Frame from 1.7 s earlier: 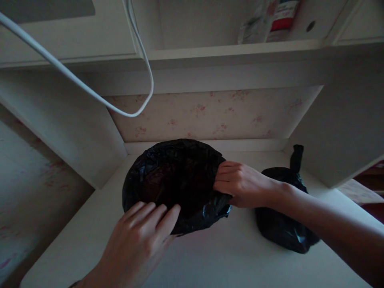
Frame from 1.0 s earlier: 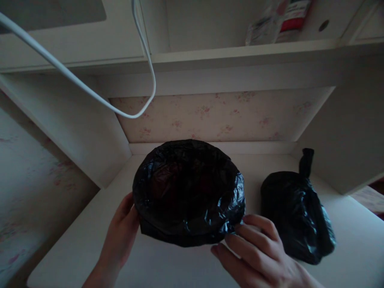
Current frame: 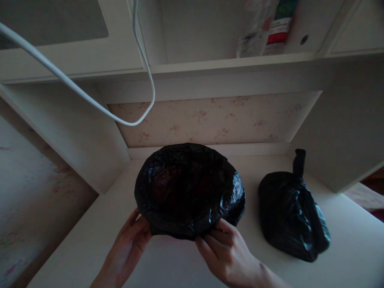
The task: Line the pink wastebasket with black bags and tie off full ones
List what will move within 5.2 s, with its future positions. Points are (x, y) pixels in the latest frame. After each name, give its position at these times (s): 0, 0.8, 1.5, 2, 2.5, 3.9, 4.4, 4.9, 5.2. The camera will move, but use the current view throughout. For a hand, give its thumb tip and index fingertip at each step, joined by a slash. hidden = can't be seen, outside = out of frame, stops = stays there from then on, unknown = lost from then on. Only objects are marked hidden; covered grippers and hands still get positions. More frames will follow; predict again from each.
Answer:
pink plastic wastebasket: (188, 194) (186, 198) (183, 191) (184, 192) (185, 189) (187, 197) (182, 192) (188, 185) (190, 180)
empty black trash bag: (189, 191) (187, 194) (184, 188) (187, 189) (186, 187) (184, 202) (181, 194) (187, 186) (191, 181)
right hand: (202, 240)/(202, 250) (194, 258)/(195, 260) (189, 232)/(194, 227) (184, 236)/(192, 231) (190, 251)/(181, 204) (228, 230)/(219, 217) (220, 212)/(215, 208) (208, 212)/(201, 214) (204, 261)/(181, 218)

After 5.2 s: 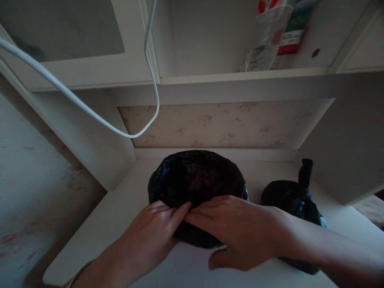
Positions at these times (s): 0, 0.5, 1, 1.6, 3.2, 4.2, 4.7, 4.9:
pink plastic wastebasket: (197, 188) (187, 199) (189, 198) (178, 195) (187, 201) (188, 199) stops
empty black trash bag: (197, 187) (187, 199) (189, 200) (177, 193) (188, 204) (187, 201) (189, 197) (189, 200)
left hand: (179, 232)/(193, 212) (179, 283)/(198, 228) (158, 218)/(171, 227) (184, 228)/(197, 219) unknown

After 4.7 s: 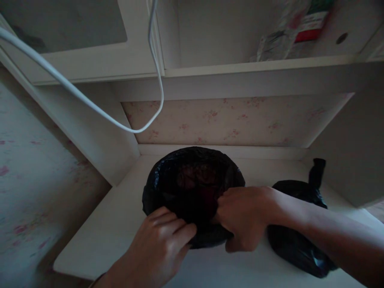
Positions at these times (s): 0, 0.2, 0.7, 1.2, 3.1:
pink plastic wastebasket: (194, 196) (193, 197) (189, 194) (184, 201) (198, 197)
empty black trash bag: (193, 195) (193, 199) (189, 192) (184, 203) (198, 195)
left hand: (186, 233)/(194, 237) (168, 227)/(177, 235) (195, 240)/(200, 217) (138, 211)/(159, 205) (208, 249)/(208, 224)
right hand: (232, 253)/(229, 232) (239, 256)/(215, 230) (224, 240)/(216, 223) unknown

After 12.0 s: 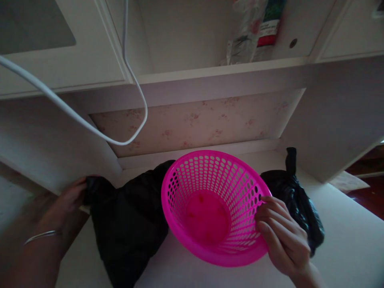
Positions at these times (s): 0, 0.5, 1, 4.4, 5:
pink plastic wastebasket: (215, 208) (214, 202) (214, 200) (210, 205) (210, 205)
empty black trash bag: (129, 224) (142, 210) (136, 203) (134, 237) (134, 237)
full black trash bag: (297, 205) (297, 205) (297, 205) hidden (201, 197)
left hand: (92, 170)/(97, 170) (122, 179)/(114, 170) (166, 218)/(168, 203) (162, 220)/(163, 210) (179, 204)/(183, 203)
right hand: (259, 222)/(259, 236) (254, 218)/(254, 230) (253, 217)/(252, 230) unknown

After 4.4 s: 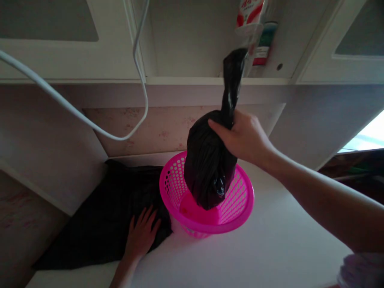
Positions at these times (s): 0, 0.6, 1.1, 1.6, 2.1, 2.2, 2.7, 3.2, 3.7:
full black trash bag: hidden (200, 193) (202, 194) (201, 192) (203, 191) (203, 191) (204, 191) (207, 186) (206, 192)
left hand: (156, 221)/(157, 211) (184, 197)/(187, 197) (194, 182)/(196, 169) (184, 182)/(183, 186) (182, 180)/(178, 184) (174, 176)/(172, 181) (187, 177)/(187, 180) (191, 181)/(197, 178) (184, 175)/(190, 163)

